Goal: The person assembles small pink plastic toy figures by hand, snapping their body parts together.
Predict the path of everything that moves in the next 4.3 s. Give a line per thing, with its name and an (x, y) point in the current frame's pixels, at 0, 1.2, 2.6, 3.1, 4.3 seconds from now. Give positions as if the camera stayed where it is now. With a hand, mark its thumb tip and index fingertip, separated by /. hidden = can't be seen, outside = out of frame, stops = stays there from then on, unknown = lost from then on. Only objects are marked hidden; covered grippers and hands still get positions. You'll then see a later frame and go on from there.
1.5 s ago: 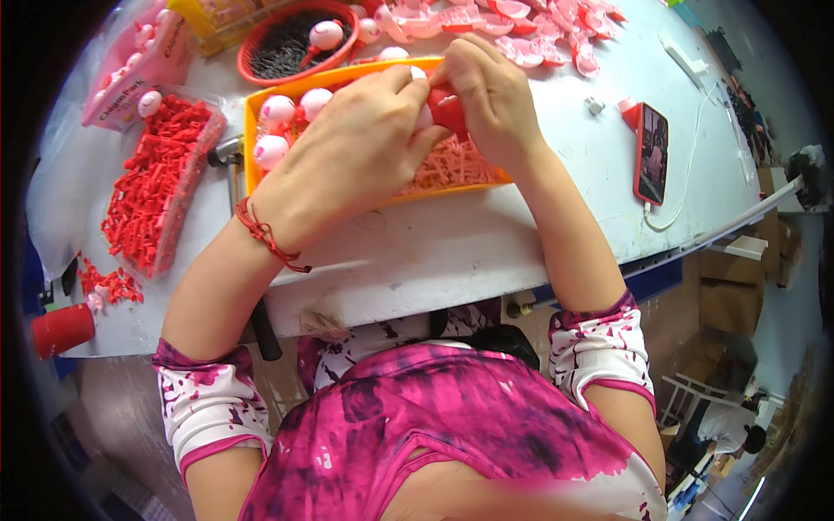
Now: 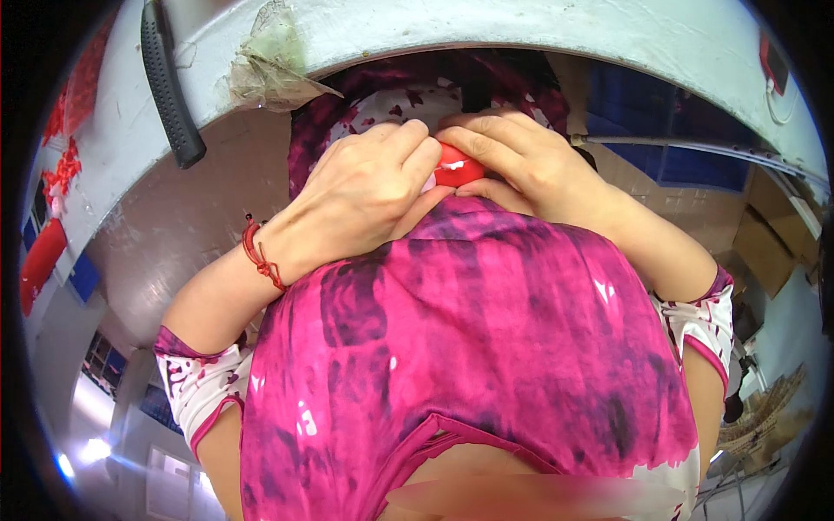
pink and red pig toy figure: (453, 167) (477, 160) (485, 165) (491, 143) hidden
left hand: (439, 189)/(424, 162) (458, 189)/(468, 135) (488, 191)/(483, 144) (478, 183)/(475, 111) unknown
right hand: (468, 186)/(449, 134) (487, 198)/(490, 122) (491, 105)/(471, 83) (548, 98)/(518, 106) unknown

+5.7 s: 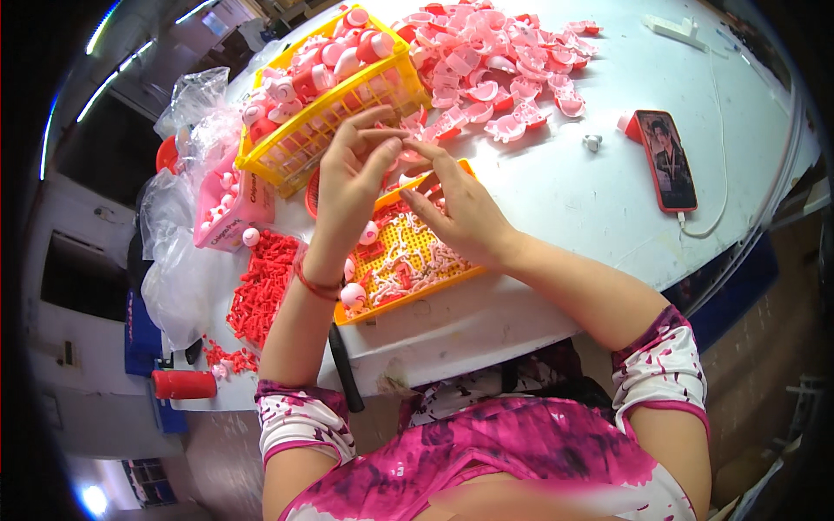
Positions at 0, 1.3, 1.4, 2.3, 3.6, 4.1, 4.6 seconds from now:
pink and red pig half shell: hidden (409, 133) (404, 133) (404, 147) (418, 167) (423, 176) (424, 173)
left hand: (394, 143)/(387, 112) (423, 200)/(417, 165) (418, 202)/(411, 167) (385, 177)/(373, 165) (390, 279)/(378, 250) (388, 245)/(392, 217) (384, 229)/(383, 218)
right hand: (402, 201)/(413, 143) (430, 138)/(414, 123) (422, 135)/(411, 122) (415, 144)/(402, 149) (422, 161)/(396, 167) (431, 152)/(407, 159) (436, 152)/(410, 155)

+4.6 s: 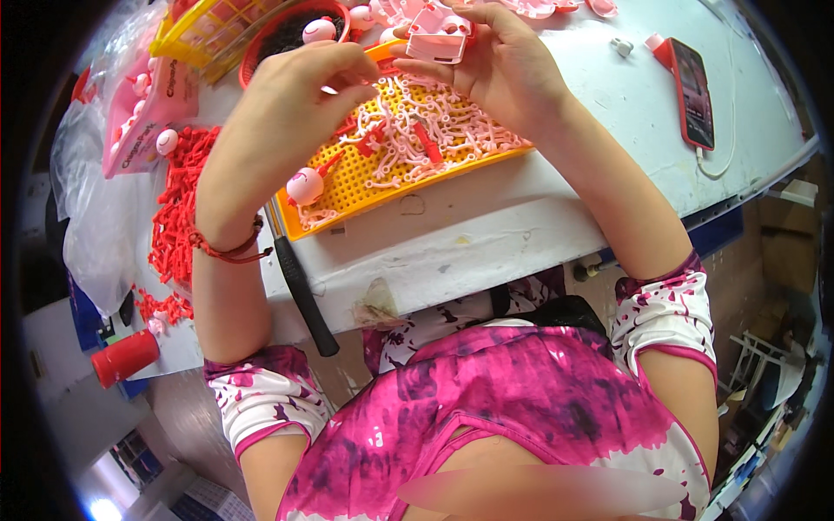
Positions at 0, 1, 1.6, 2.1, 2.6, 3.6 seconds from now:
pink and red pig half shell: (437, 26) (422, 19) (413, 21) (389, 33) (379, 48) (384, 56)
small red plastic lever: hidden (377, 90) (368, 33) (359, 31) (383, 45) (382, 44)
left hand: (370, 94)/(369, 78) (372, 104)/(388, 85) (332, 47)/(348, 22) (321, 40)/(333, 15) (349, 48)/(367, 26) (345, 42)/(357, 19)
right hand: (462, 2)/(418, 2) (443, 4)/(401, 4) (432, 5)/(382, 10) (408, 22)/(365, 42) (405, 24)/(346, 51) (406, 28)/(348, 72)

